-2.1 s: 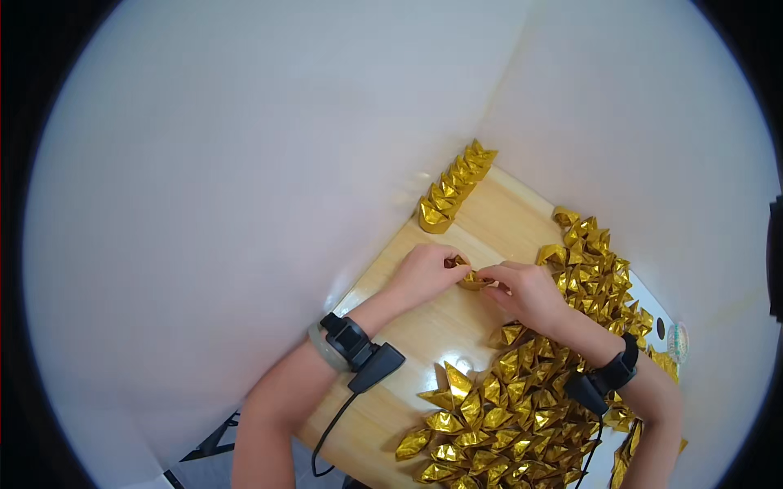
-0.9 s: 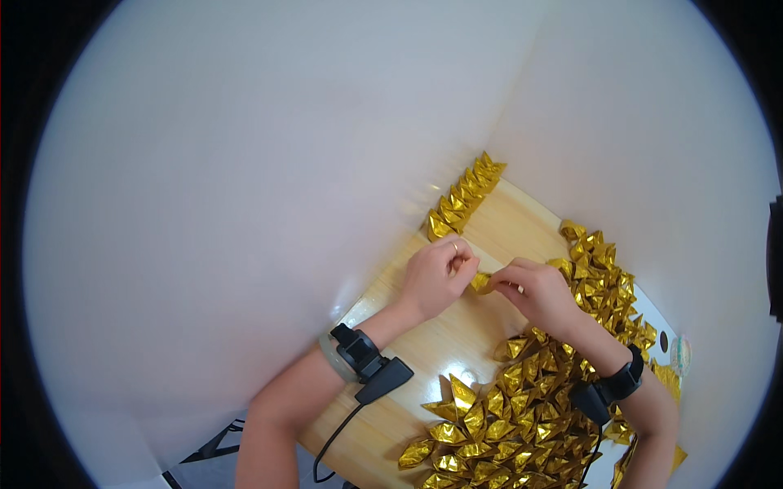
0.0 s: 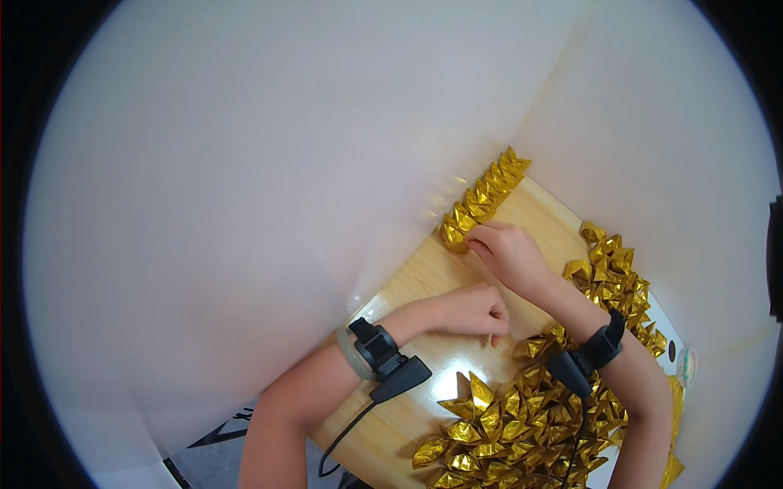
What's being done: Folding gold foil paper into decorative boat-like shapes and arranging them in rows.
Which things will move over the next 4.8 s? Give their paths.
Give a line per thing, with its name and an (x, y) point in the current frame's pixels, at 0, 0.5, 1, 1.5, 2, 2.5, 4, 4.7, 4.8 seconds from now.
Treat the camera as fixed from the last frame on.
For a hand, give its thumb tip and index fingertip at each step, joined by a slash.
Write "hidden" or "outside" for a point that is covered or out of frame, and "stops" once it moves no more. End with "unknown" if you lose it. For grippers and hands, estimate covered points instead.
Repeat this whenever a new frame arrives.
gold foil paper boat: (530, 348) (530, 348) (527, 325) (511, 258) (441, 249) (443, 257) stops
gold foil paper boat: (592, 232) (592, 232) (592, 232) (592, 232) (592, 232) (592, 232) (573, 188) (537, 183) (538, 184)
left hand: (500, 332)/(489, 342) (507, 314)/(505, 319) (507, 332)/(520, 303) (491, 338)/(493, 345) (496, 339)/(498, 343) (499, 342)/(501, 345) (495, 330)/(501, 334) (501, 332)/(506, 335) (502, 332)/(506, 335)
right hand: (474, 246)/(473, 241) (559, 294)/(556, 282) (540, 328)/(543, 315) (531, 262)/(541, 254) (459, 261)/(477, 258) (461, 270)/(481, 264) (563, 205)/(573, 190) (554, 194)/(551, 185) (553, 192)/(550, 183)

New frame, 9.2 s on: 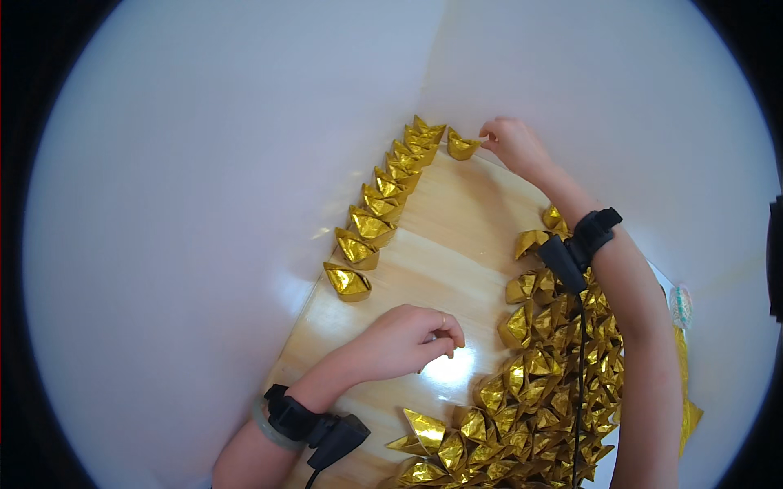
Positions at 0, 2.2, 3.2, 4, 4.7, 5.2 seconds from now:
gold foil paper boat: (553, 219) (453, 156) stops
gold foil paper boat: (529, 243) (529, 243) (529, 243) (492, 218) (441, 174) (440, 170)
right hand: (487, 144)/(488, 139) (472, 155)/(470, 154) (516, 171)/(524, 165) (513, 209)/(519, 203) (467, 172)/(465, 171) (464, 168)/(464, 167)

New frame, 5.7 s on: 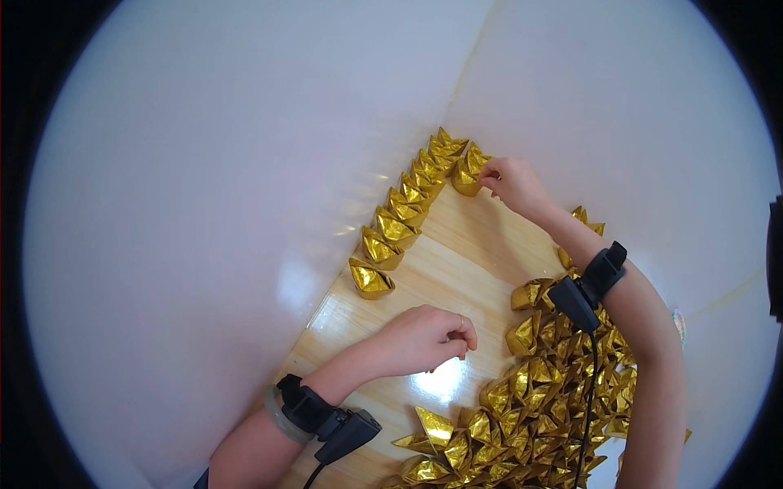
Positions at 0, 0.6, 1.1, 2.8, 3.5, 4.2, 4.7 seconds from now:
gold foil paper boat: hidden (560, 230) (551, 225) (459, 193) stops
gold foil paper boat: (526, 295) (526, 295) (526, 295) (526, 295) (524, 291) (451, 206) (452, 208)
right hand: (484, 181)/(482, 179) (579, 209)/(577, 205) (564, 209)/(564, 206) (476, 191)/(480, 190) (546, 287)/(540, 277) (470, 208)/(471, 205) (510, 221)/(510, 213)

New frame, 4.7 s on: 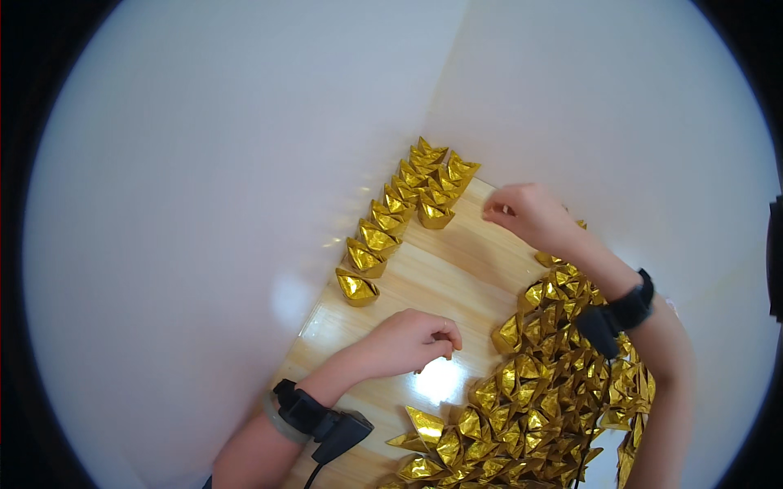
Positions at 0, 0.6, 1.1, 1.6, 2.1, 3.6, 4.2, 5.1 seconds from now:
gold foil paper boat: (508, 334) (508, 334) (501, 352) (452, 243) (425, 233) stops
gold foil paper boat: hidden hidden hidden hidden (525, 336) (525, 336) (525, 336) (459, 285)
right hand: (490, 225)/(489, 218) (522, 324)/(504, 315) (528, 342)/(517, 329) (483, 258)/(488, 252) (450, 236)/(451, 228) (456, 271)/(461, 254) (455, 264)/(450, 244) (498, 283)/(492, 272)

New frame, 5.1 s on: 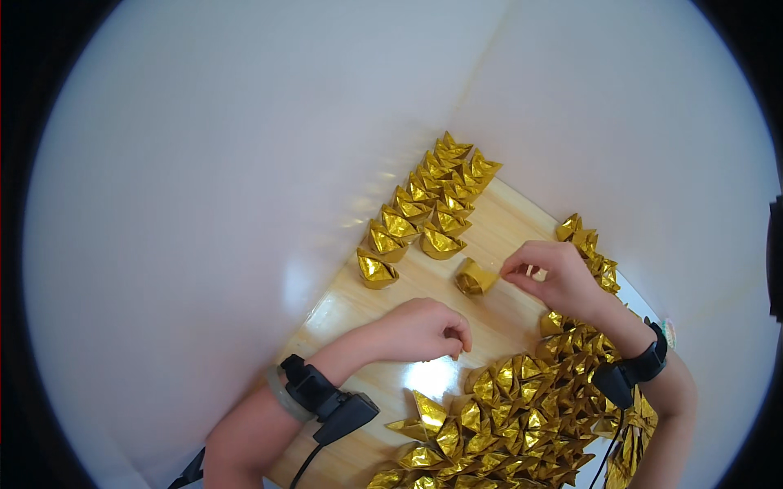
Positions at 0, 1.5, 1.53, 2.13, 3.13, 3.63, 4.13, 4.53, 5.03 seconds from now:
gold foil paper boat: (475, 278) (456, 277) (454, 276) (430, 259) stops
left hand: (457, 347)/(462, 347) (463, 350)/(466, 345) (463, 350)/(467, 346) (464, 352)/(467, 346) (456, 364)/(460, 364) (460, 360)/(462, 359) stops
right hand: (512, 280)/(507, 268) (484, 297)/(481, 283) (483, 294)/(478, 281) (468, 279)/(457, 267) (460, 296)/(456, 286) (458, 295)/(448, 281) (432, 294)/(410, 285) (517, 159)/(509, 179) (496, 152)/(490, 164)

